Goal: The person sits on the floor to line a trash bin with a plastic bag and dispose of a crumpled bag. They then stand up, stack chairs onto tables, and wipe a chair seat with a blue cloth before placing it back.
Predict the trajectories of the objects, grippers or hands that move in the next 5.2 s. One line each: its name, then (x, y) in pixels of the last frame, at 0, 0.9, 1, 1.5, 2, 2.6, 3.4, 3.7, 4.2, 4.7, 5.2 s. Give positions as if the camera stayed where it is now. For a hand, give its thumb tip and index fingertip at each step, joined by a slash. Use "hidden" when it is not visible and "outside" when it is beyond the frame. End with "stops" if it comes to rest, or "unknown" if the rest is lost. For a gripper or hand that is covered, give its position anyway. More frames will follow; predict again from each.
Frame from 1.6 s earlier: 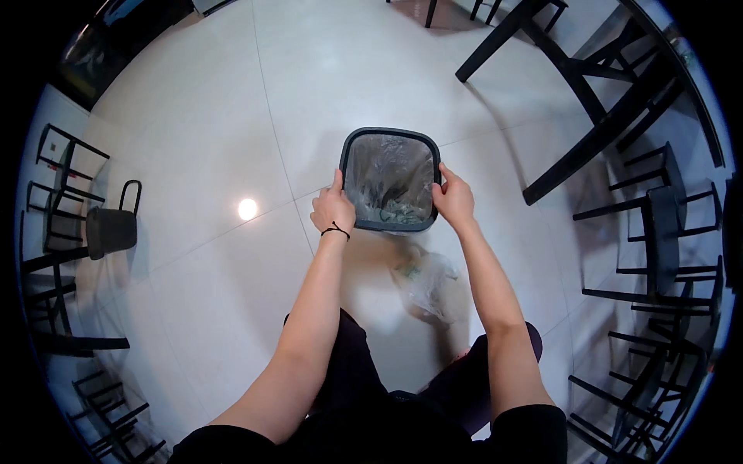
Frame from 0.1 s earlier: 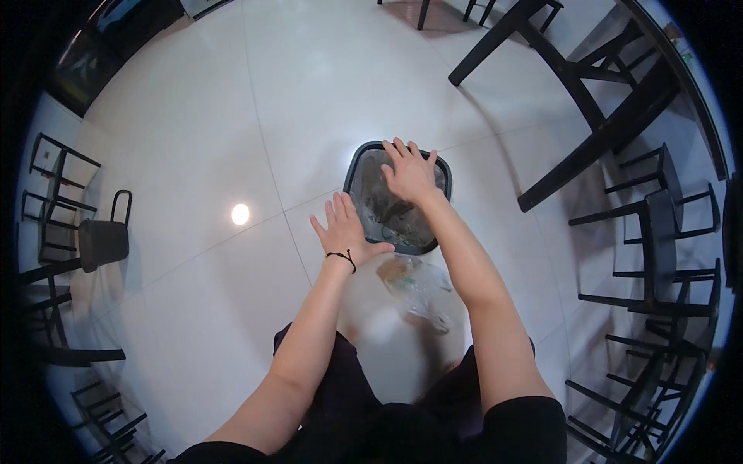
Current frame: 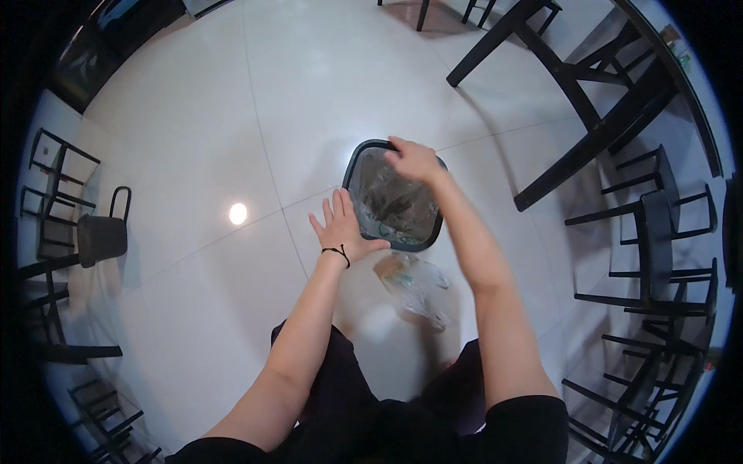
dark gray trash bin with liner and rim: (394, 196) (515, 79) (560, 51) (597, 51) (584, 31) (595, 39) (595, 39) (595, 39) (595, 39) (595, 39) hidden
clear plastic bag with green print: (412, 288) (412, 288) (412, 288) (412, 288) (412, 288) (412, 288) (367, 246) (339, 323) (203, 365) (75, 338) (56, 325)
left hand: (386, 241)/(339, 190) (312, 180)/(290, 186) (318, 180)/(298, 184) (338, 184)/(316, 184) (343, 188)/(324, 186) (337, 185)/(318, 186) (387, 282)/(352, 252) (335, 349)/(316, 336) (189, 431)/(184, 424) (106, 420)/(107, 418) (65, 380)/(70, 388)
right hand: (392, 157)/(397, 138) (564, 109)/(553, 111) (604, 88)/(593, 87) (630, 48)/(626, 55) (595, 53)/(602, 43) (477, 215)/(477, 195) (375, 234)/(377, 239) (339, 342)/(342, 314) (168, 318)/(172, 298) (43, 289)/(49, 281) (30, 263)/(35, 254)

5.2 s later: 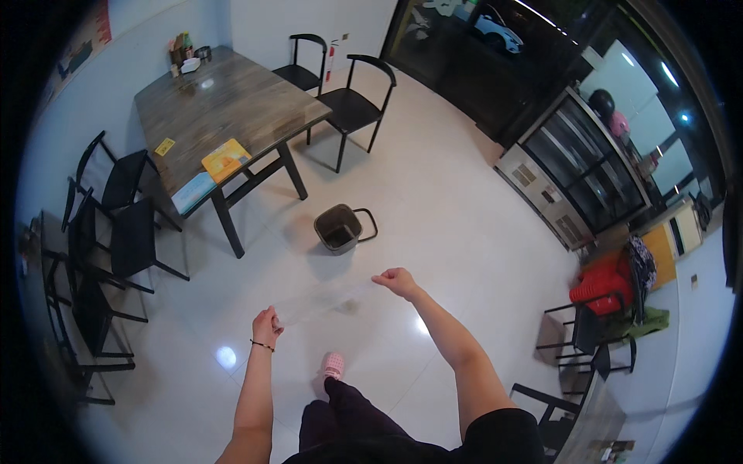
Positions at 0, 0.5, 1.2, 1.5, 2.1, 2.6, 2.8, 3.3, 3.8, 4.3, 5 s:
clear plastic bag with green print: (329, 302) (312, 244) (312, 202) (325, 205) (336, 222) (335, 223) (334, 225) (313, 221) (311, 221) (313, 217) (311, 214)
left hand: (275, 308)/(272, 316) (259, 288)/(260, 289) (274, 229)/(277, 233) (284, 226)/(289, 226) (315, 227)/(319, 232) (311, 230)/(311, 227) (309, 230)/(308, 227) (285, 224)/(286, 219) (285, 222)/(286, 219) (287, 215)/(288, 217) (292, 226)/(287, 221)
right hand: (374, 278)/(383, 283) (355, 208)/(358, 216) (353, 176)/(356, 183) (350, 194)/(352, 197) (353, 210)/(358, 210) (356, 212)/(361, 213) (356, 214)/(362, 215) (341, 215)/(344, 216) (346, 211)/(344, 208) (337, 204)/(338, 206) (339, 211)/(344, 203)

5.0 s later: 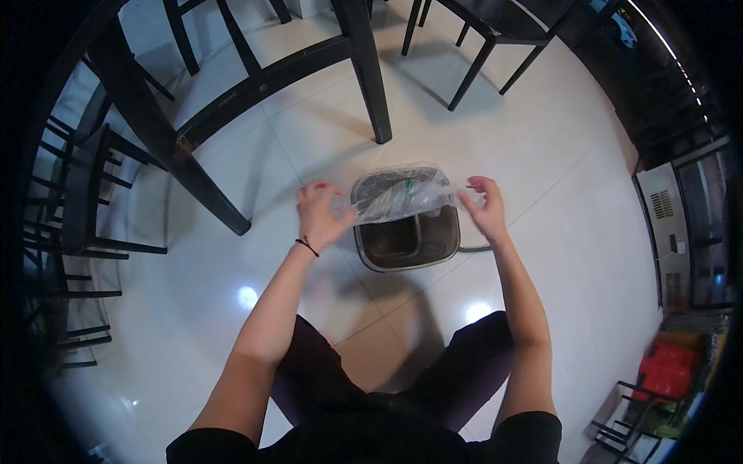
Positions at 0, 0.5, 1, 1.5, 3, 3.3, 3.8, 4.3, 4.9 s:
clear plastic bag with green print: (401, 195) (404, 219) (402, 220) (396, 221) (411, 222) (406, 222) (400, 221) (394, 220) (412, 223)
left hand: (347, 208)/(338, 193) (374, 269)/(374, 252) (370, 286)/(365, 273) (360, 238)/(353, 227) (382, 245)/(382, 213) (384, 246)/(383, 229) (402, 240)/(396, 226) (406, 255)/(392, 253) (421, 273)/(418, 263)
right hand: (461, 195)/(473, 179) (452, 248)/(451, 244) (449, 268)/(451, 264) (446, 227)/(446, 217) (460, 226)/(465, 215) (455, 230)/(459, 218) (451, 229)/(457, 217) (447, 233)/(453, 218) (447, 221)/(452, 224)

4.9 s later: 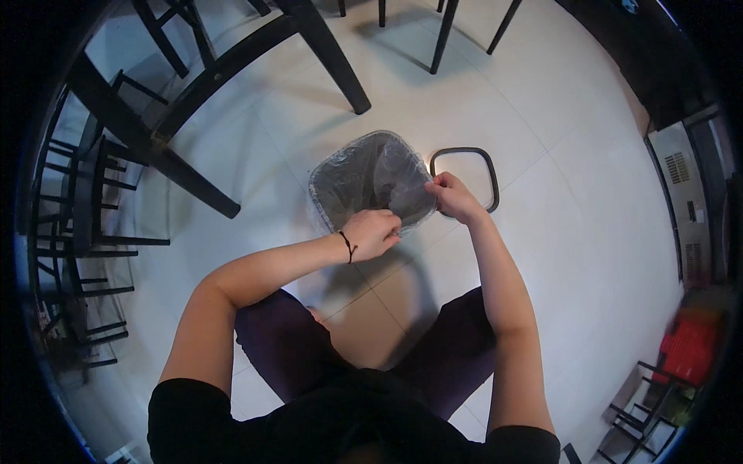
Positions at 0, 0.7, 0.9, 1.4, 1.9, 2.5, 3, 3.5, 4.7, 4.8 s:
dark gray trash bin: (373, 188) (365, 189) (358, 190) (361, 190) stops
black bin rim ring: (464, 181) (464, 181) (464, 181) (464, 181) (464, 181) (464, 181) (468, 184) (459, 96) (370, 176) (371, 178)
left hand: (395, 240)/(392, 230) (386, 221)/(395, 211) (375, 206)/(384, 185) (373, 229)/(380, 197) (367, 215)/(372, 205) (341, 264)/(364, 277) (330, 263)/(356, 264) (332, 236)/(344, 222) (325, 180)/(327, 183) (327, 180)/(324, 182)
right hand: (425, 183)/(432, 187) (439, 166)/(426, 187) (423, 171)/(412, 185) (417, 176)/(410, 186) (429, 170)/(417, 184) (437, 226)/(445, 213) (452, 209)/(452, 210) (464, 175)/(463, 165) (432, 157)/(437, 152) (432, 159)/(437, 154)

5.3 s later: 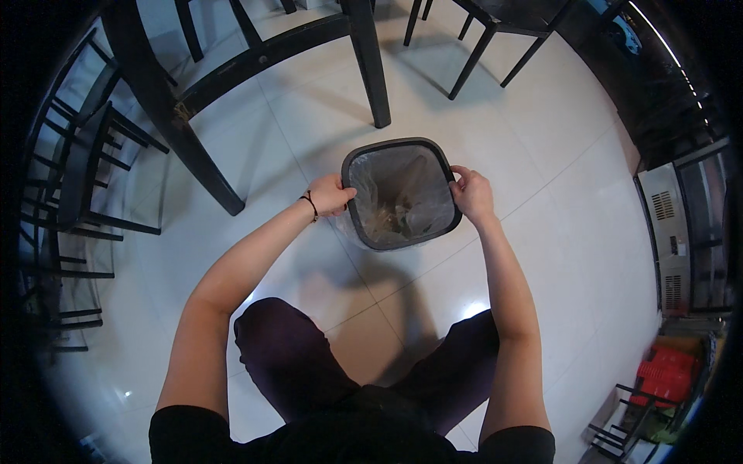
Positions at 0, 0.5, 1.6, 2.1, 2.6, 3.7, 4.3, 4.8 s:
clear plastic bag with green print: (401, 195) (403, 196) outside outside outside outside hidden hidden
dark gray trash bin: (401, 195) (403, 196) (231, 1) (238, 13) (248, 7) (248, 7) hidden hidden
black bin rim ring: (402, 194) (403, 194) outside hidden hidden hidden hidden hidden
left hand: (354, 193)/(342, 194) (354, 192)/(334, 182) (424, 285)/(420, 268) (419, 280)/(416, 261) (418, 276)/(414, 257) (405, 314)/(404, 295) (327, 383)/(299, 360) (388, 411)/(379, 407)
right hand: (454, 185)/(453, 170) (451, 188)/(456, 189) outside outside (438, 27)/(382, 42) (500, 361)/(503, 332) (488, 418)/(496, 393) (518, 403)/(512, 400)

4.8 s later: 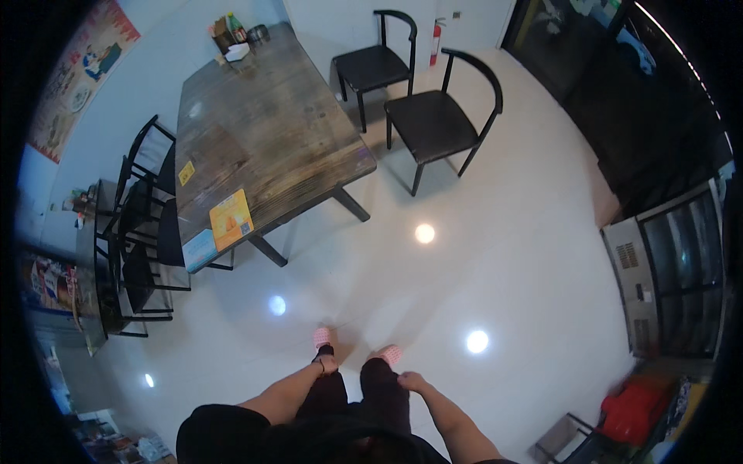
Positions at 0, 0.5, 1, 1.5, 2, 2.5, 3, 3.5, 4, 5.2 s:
black chair with curved backrest: (434, 125) (434, 125) (434, 125) (434, 126) (426, 129) (421, 128) (432, 131) (396, 106) (301, 123) (296, 150)
left hand: (335, 361)/(334, 361) (381, 296)/(378, 296) (404, 222)/(402, 223) (400, 270)/(395, 277) (432, 91)/(429, 104) (445, 86)/(442, 90) (421, 97)/(426, 114) (373, 216)/(390, 215) (396, 185)/(412, 181) (346, 122)/(324, 136)
right hand: (400, 378)/(402, 378) (489, 327)/(493, 329) (523, 207)/(527, 211) (480, 81)/(492, 84) (456, 90)/(463, 93) (463, 112)/(468, 122) (462, 62)/(459, 68) outside (312, 19)/(304, 22) (355, 92)/(358, 101)

